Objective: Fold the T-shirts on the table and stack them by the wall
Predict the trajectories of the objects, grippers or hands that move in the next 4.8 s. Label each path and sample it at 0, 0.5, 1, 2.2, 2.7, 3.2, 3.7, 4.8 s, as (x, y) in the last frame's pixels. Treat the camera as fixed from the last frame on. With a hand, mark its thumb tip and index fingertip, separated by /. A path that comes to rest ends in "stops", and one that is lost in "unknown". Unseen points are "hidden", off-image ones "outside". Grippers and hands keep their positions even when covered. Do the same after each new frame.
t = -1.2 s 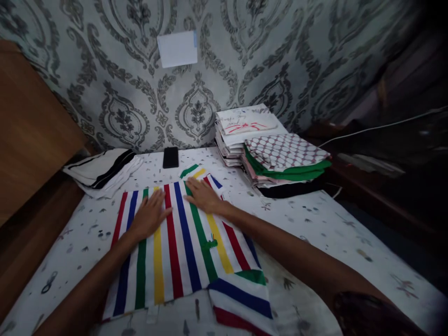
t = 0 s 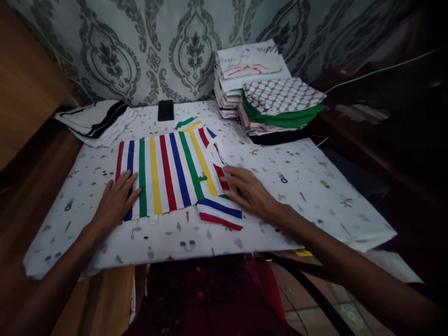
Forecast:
multicolor striped T-shirt: (170, 173) (175, 179) (179, 176) (177, 176) (177, 178) (176, 180) (175, 181) (181, 183)
left hand: (138, 190)/(137, 175) (219, 222)/(220, 204) (204, 218)/(212, 218) (136, 151)/(135, 143) (133, 143)/(133, 144) (123, 154)/(127, 155) (122, 160)/(126, 161) (164, 154)/(157, 143)
right hand: (225, 193)/(218, 180) (240, 210)/(236, 210) (248, 212)/(247, 218) (203, 130)/(199, 132) (187, 115)/(190, 115) (204, 131)/(208, 128) (209, 142)/(211, 146) (187, 146)/(190, 136)

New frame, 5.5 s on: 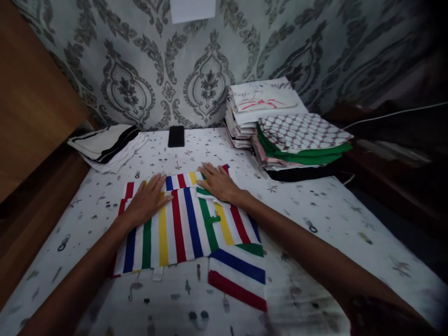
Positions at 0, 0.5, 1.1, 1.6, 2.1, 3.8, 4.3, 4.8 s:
multicolor striped T-shirt: (185, 220) (190, 219) (193, 221) (187, 220) (185, 218) (181, 205) (188, 203) (192, 202)
left hand: (167, 194)/(162, 176) (205, 196)/(201, 192) (200, 195)/(201, 194) (220, 184)/(216, 169) (157, 195)/(144, 180) (129, 220)/(130, 218) (218, 182)/(214, 178) (215, 180)/(214, 181)
right hand: (199, 180)/(199, 167) (224, 204)/(215, 195) (226, 202)/(224, 202) (217, 176)/(215, 166) (216, 177)/(215, 165) (228, 181)/(229, 179) (257, 221)/(254, 215) (260, 218)/(256, 216)

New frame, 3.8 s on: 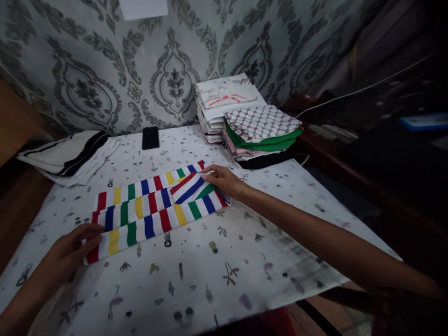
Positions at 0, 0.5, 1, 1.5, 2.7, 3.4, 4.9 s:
multicolor striped T-shirt: (157, 207) (163, 204) (167, 202) (170, 201) (165, 202) (157, 204) (152, 209)
left hand: (99, 233)/(103, 231) (191, 178)/(188, 175) (189, 177)/(188, 178) (192, 177)/(190, 179) (195, 178)/(190, 179) (170, 213)/(170, 208) (136, 221)/(134, 202)
right hand: (201, 176)/(202, 174) (230, 210)/(227, 205) (233, 206)/(229, 205) (237, 209)/(235, 209) (236, 209)/(236, 210) (190, 194)/(179, 188) (149, 218)/(149, 197)

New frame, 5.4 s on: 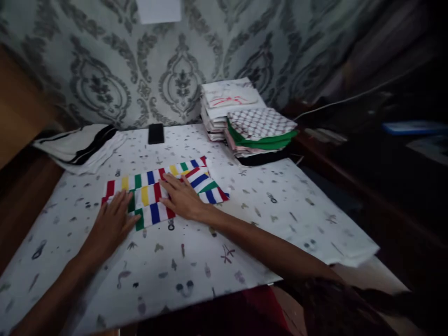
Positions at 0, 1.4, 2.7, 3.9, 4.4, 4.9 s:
multicolor striped T-shirt: (165, 192) (165, 195) (182, 188) stops
left hand: (138, 213)/(133, 192) (107, 180)/(107, 179) (166, 173)/(164, 171) (167, 166)/(164, 167) (165, 217)/(165, 197) (159, 212)/(159, 197)
right hand: (161, 198)/(160, 180) (123, 246)/(124, 238) (176, 208)/(177, 207) (180, 207)/(178, 197) (182, 209)/(174, 198) (172, 209)/(170, 209)

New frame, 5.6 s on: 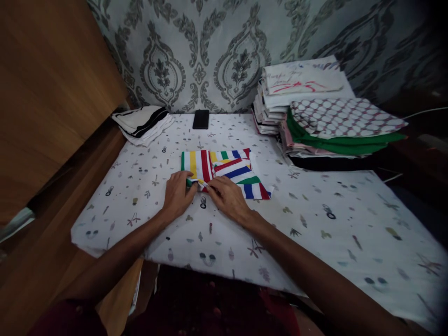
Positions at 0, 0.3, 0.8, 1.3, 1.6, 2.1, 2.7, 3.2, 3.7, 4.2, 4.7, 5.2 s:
multicolor striped T-shirt: (218, 174) (217, 174) (218, 175) (216, 175) (219, 174) (219, 174) (216, 175) (216, 175) (216, 174) (219, 177) (219, 175) (232, 175)
left hand: (194, 184)/(194, 177) (186, 185)/(191, 176) (181, 199)/(185, 183) (180, 199)/(178, 202) (187, 192)/(187, 176) (194, 167)/(198, 157) (188, 149)/(188, 152) (189, 149)/(190, 152) (189, 153)/(192, 149) (195, 165)/(194, 153) (183, 165)/(180, 164) (234, 149)/(230, 146)
right hand: (207, 186)/(205, 192) (207, 187)/(205, 192) (211, 191)/(204, 191) (212, 193)/(204, 192) (209, 194)/(204, 196) (215, 170)/(209, 171) (208, 150)/(205, 150) (208, 148)/(206, 148) (208, 151)/(206, 144) (191, 163)/(197, 154) (242, 140)/(225, 141) (254, 147)/(233, 141)

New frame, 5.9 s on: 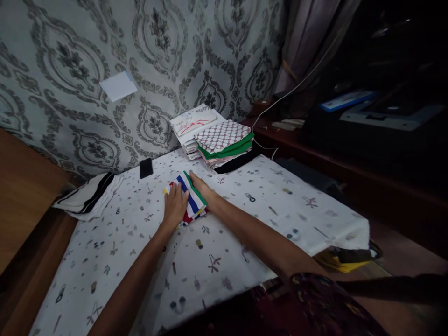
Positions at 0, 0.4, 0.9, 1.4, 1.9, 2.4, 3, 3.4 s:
left hand: (186, 191)/(181, 183) (190, 191)/(183, 184) (191, 216)/(189, 214) (167, 194)/(170, 191) (171, 183)/(172, 184) (172, 223)/(169, 224) (180, 230)/(179, 232) (172, 201)/(177, 198)
right hand: (187, 172)/(177, 178) (186, 181)/(184, 166) (192, 183)/(191, 166) (179, 188)/(171, 183) (176, 194)/(174, 187) (181, 224)/(171, 205) (191, 218)/(175, 212) (182, 231)/(173, 217)

